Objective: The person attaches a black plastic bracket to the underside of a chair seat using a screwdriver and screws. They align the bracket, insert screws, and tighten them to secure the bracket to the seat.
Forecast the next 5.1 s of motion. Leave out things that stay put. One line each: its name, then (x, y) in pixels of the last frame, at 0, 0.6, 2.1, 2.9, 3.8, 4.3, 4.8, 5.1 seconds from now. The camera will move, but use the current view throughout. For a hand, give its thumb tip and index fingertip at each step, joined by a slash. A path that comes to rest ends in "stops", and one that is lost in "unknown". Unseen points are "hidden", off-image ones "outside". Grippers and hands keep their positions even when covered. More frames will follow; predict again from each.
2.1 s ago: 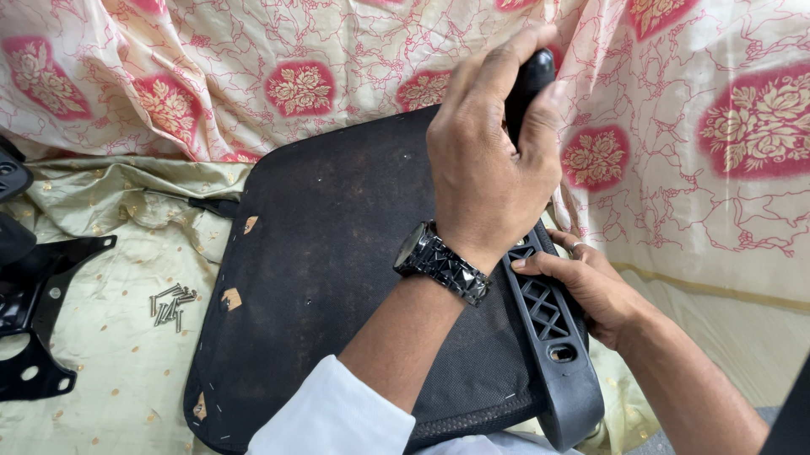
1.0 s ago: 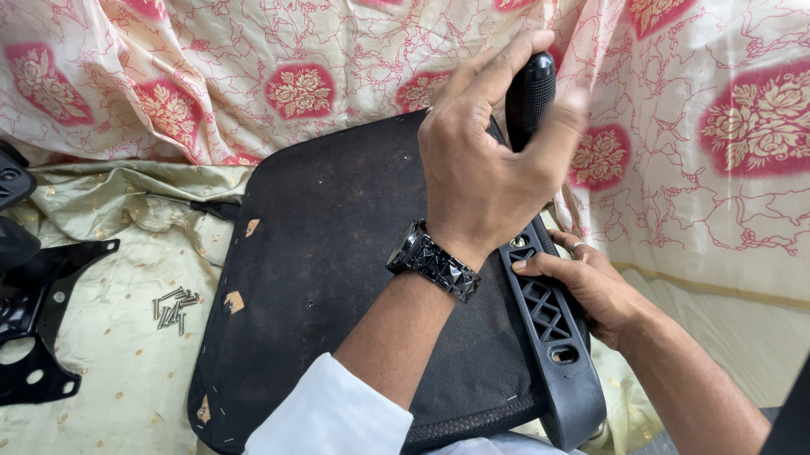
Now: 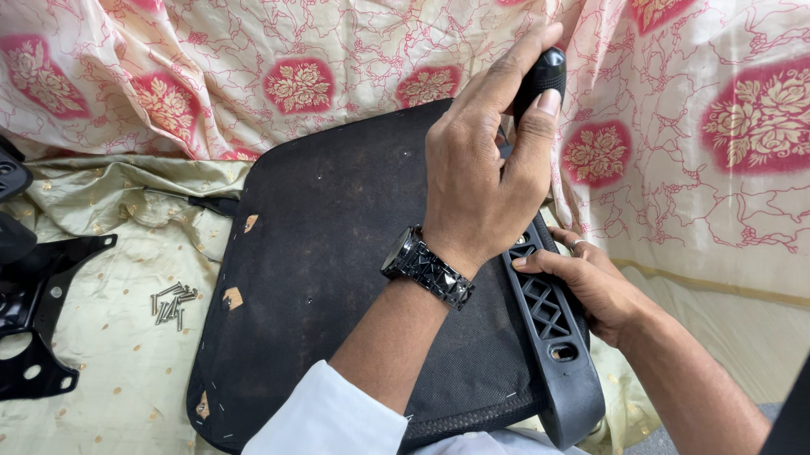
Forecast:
black-handled screwdriver: (532, 99) (525, 114) (534, 124) (525, 118) (530, 91) (514, 103) (506, 107) (505, 114)
left hand: (555, 94)/(545, 40) (558, 100)/(546, 48) (590, 107)/(546, 53) (580, 103)/(546, 38) (545, 90)/(553, 36) (557, 81)/(540, 44) (552, 80)/(534, 47) (538, 86)/(519, 42)

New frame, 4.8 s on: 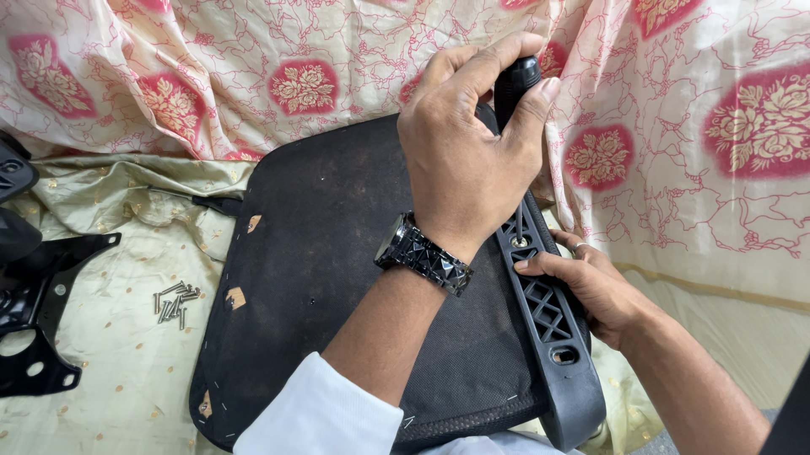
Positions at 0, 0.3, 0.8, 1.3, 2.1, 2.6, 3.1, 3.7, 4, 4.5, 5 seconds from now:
black-handled screwdriver: (509, 107) (507, 115) (509, 124) (505, 124) (506, 116) (507, 132) (509, 129) (525, 127) (520, 124) (518, 116) (496, 114)
left hand: (555, 81)/(537, 48) (541, 87)/(522, 44) (557, 99)/(526, 47) (565, 99)/(522, 49) (555, 93)/(529, 58) (579, 114)/(519, 51) (566, 92)/(526, 65) (585, 113)/(541, 46) (579, 97)/(538, 51) (565, 97)/(544, 49) (537, 88)/(509, 45)
right hand: (524, 261)/(544, 239) (526, 265)/(541, 238) (526, 261)/(546, 238) (528, 266)/(540, 238) (527, 267)/(537, 240) (524, 261)/(544, 239) (524, 260)/(549, 239) (526, 266)/(527, 240) (524, 267)/(533, 240) (523, 263)/(526, 242) (525, 266)/(523, 245)

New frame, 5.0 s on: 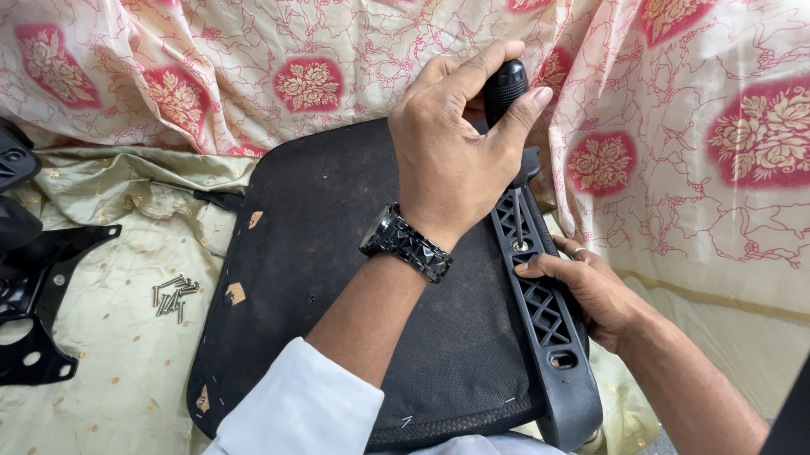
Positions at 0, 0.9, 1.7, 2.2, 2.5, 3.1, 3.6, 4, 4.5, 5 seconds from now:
black-handled screwdriver: (502, 116) (524, 135) (535, 124) (543, 138) (531, 121) (547, 154) (514, 87) (448, 134) (468, 147) (450, 235)
left hand: (545, 91)/(519, 47) (562, 104)/(550, 57) (583, 117)/(570, 54) (612, 133)/(581, 60) (592, 99)/(563, 53) (584, 116)/(585, 54) (495, 20)/(492, 9) (438, 37)/(423, 5) (459, 51)/(434, 7) (416, 119)/(381, 86)
right hand: (526, 269)/(524, 248) (526, 271)/(523, 249) (521, 267)/(525, 248) (523, 269)/(520, 249) (523, 269)/(526, 249) (523, 266)/(522, 248) (522, 267)/(522, 251) (530, 270)/(525, 254) (526, 258)/(524, 271) (505, 277)/(497, 200)

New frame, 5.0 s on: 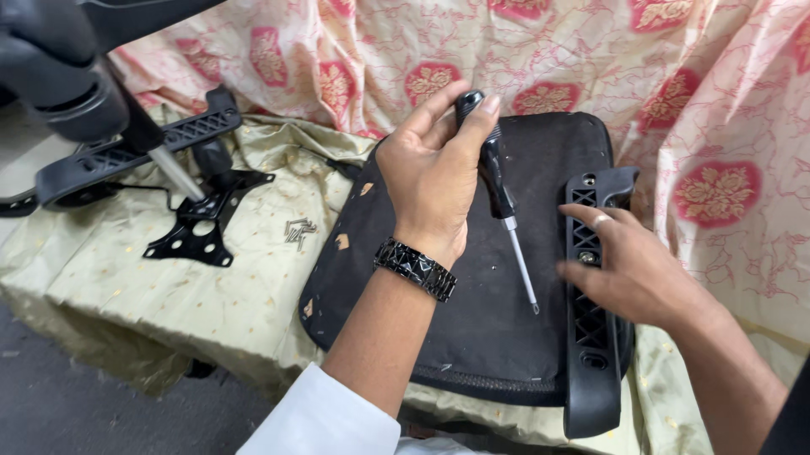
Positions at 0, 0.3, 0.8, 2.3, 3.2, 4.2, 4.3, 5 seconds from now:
black-handled screwdriver: (499, 196) (465, 228) (376, 240) (321, 248) stops
silver screw: hidden hidden hidden hidden (389, 172) (639, 240) (625, 261) (593, 285)
left hand: (490, 106)/(472, 81) (429, 148)/(412, 134) (374, 212)/(382, 214) (314, 215)/(307, 211) (384, 157)/(384, 153) (630, 235)/(623, 226) (619, 258)/(610, 252) (583, 282)/(584, 278)
right hand: (558, 268)/(568, 200) (506, 255)/(485, 272) (385, 278)/(388, 294) (318, 248)/(341, 245) (377, 233)/(395, 225) (645, 258)/(643, 245) (643, 273)/(670, 228) (612, 321)/(610, 289)

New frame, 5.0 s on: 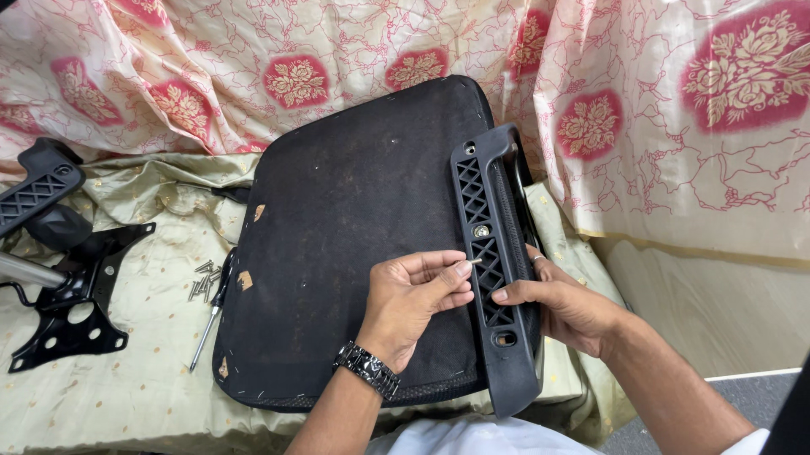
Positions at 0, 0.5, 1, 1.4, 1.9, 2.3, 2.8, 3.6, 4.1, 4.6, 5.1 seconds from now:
silver screw: (473, 262) (485, 297) (506, 334) (512, 331) (513, 332) (513, 332) (522, 329) (522, 325) (523, 323) (523, 326) (522, 332)
left hand: (461, 265)/(465, 256) (464, 292)/(475, 290) (484, 327)/(496, 324) (498, 333)/(497, 325) (504, 333)/(500, 330) (511, 342)/(510, 325) (515, 337)/(517, 327) (524, 345)/(524, 333) (522, 335)/(519, 328) (526, 339)/(515, 336) (518, 335)/(512, 336)
right hand: (499, 290)/(501, 249) (512, 288)/(493, 247) (492, 275)/(490, 253) (492, 277)/(490, 257) (494, 279)/(491, 260) (496, 280)/(492, 261) (495, 278)/(498, 271) stops

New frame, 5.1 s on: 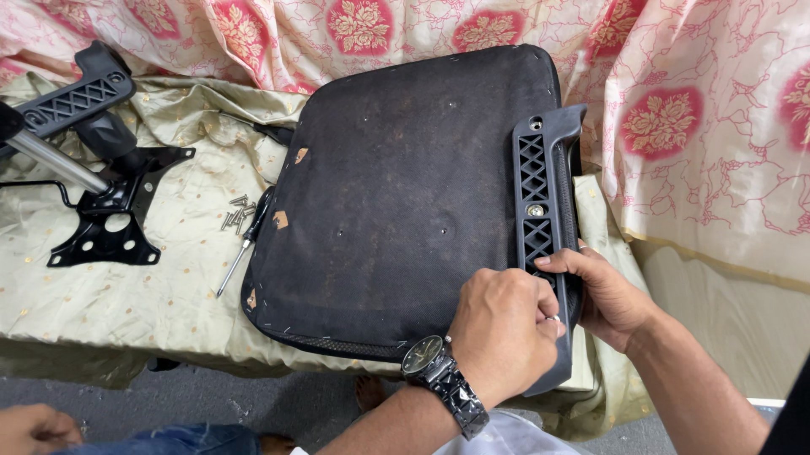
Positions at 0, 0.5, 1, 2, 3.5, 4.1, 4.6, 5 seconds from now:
black-handled screwdriver: (249, 235) (249, 235) (244, 208) (310, 157) (488, 257) (502, 262) (524, 264) (566, 290)
left hand: (561, 320)/(553, 321) (498, 252)/(483, 232) (226, 220)/(221, 210) (301, 149)/(329, 162) (513, 275)/(503, 241) (528, 290)/(525, 247) (544, 293)/(542, 254) (593, 319)/(568, 270)
right hand: (545, 262)/(537, 259) (532, 231)/(527, 226) (510, 205)/(511, 216) (513, 201)/(516, 220) (574, 277)/(586, 232) (568, 284)/(577, 244) (575, 286)/(569, 239) (550, 332)/(526, 283)

